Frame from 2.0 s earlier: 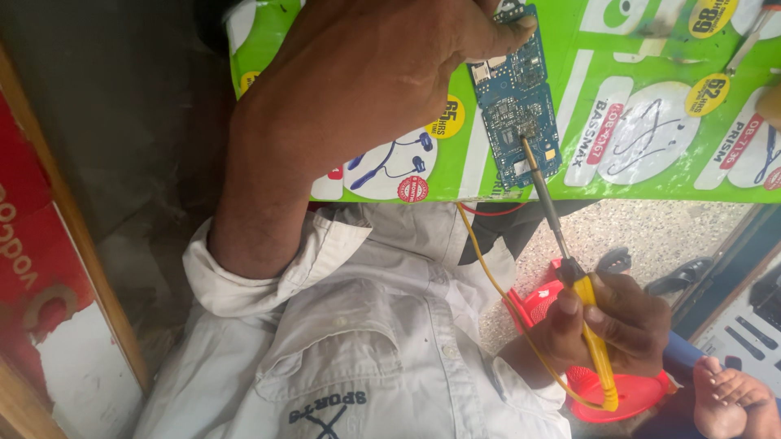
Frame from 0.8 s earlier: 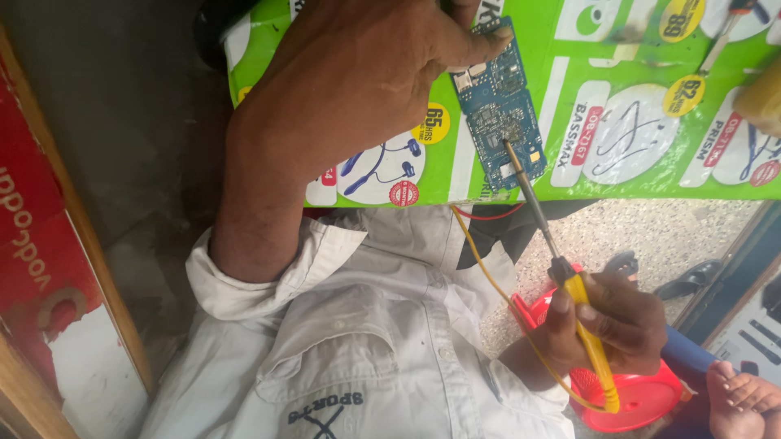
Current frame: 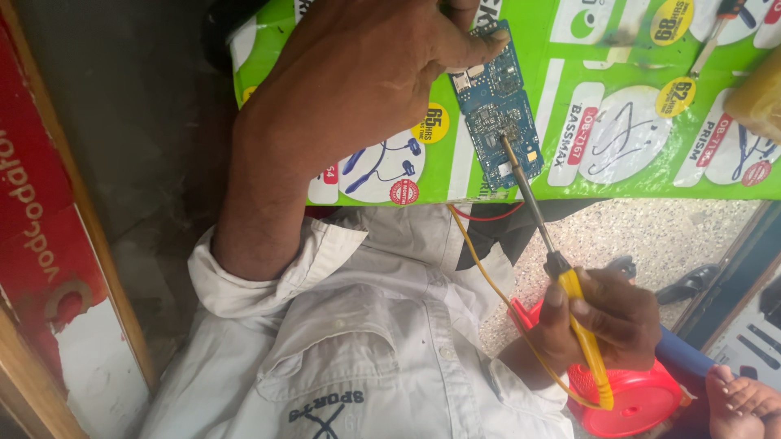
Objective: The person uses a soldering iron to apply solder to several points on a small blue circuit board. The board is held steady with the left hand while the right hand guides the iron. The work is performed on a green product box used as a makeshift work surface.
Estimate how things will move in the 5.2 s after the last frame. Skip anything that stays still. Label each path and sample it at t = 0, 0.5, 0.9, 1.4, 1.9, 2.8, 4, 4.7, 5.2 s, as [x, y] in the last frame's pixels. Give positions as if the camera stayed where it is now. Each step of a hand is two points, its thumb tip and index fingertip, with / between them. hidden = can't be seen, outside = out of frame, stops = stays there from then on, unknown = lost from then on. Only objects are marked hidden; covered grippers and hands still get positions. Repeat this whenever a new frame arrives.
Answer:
yellow-handled soldering iron: [563, 273] [561, 268] [566, 271] [567, 270] [571, 275] [572, 275] [566, 268] [570, 269] [577, 280]

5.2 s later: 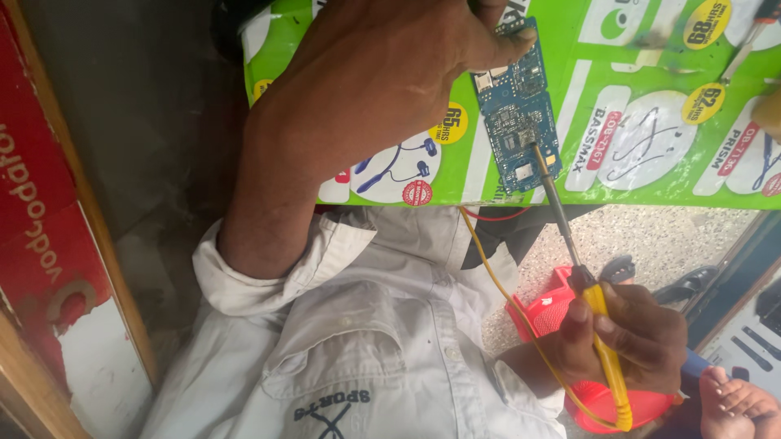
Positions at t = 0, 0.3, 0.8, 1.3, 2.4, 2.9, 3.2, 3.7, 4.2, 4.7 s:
right hand: [574, 300]/[600, 315] [578, 303]/[603, 313] [581, 298]/[604, 310] [574, 301]/[600, 315] [734, 334]/[735, 353] [739, 336]/[739, 355] stops

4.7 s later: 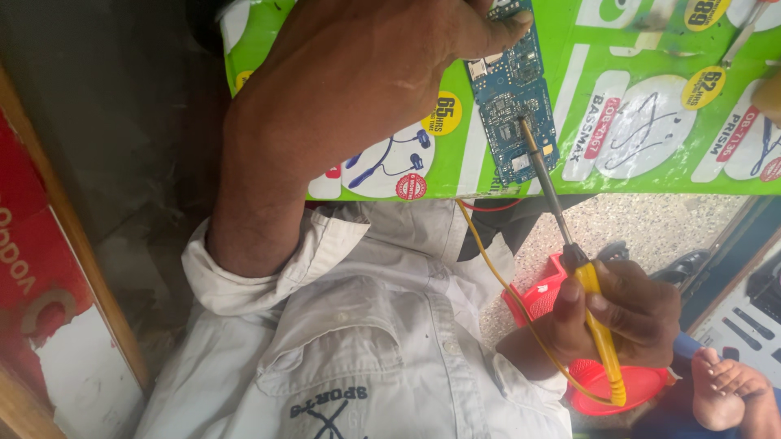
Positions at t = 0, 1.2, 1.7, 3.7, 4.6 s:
right hand: [733, 319]/[735, 339] [732, 317]/[736, 338] [621, 309]/[648, 327] [733, 312]/[780, 321] unknown

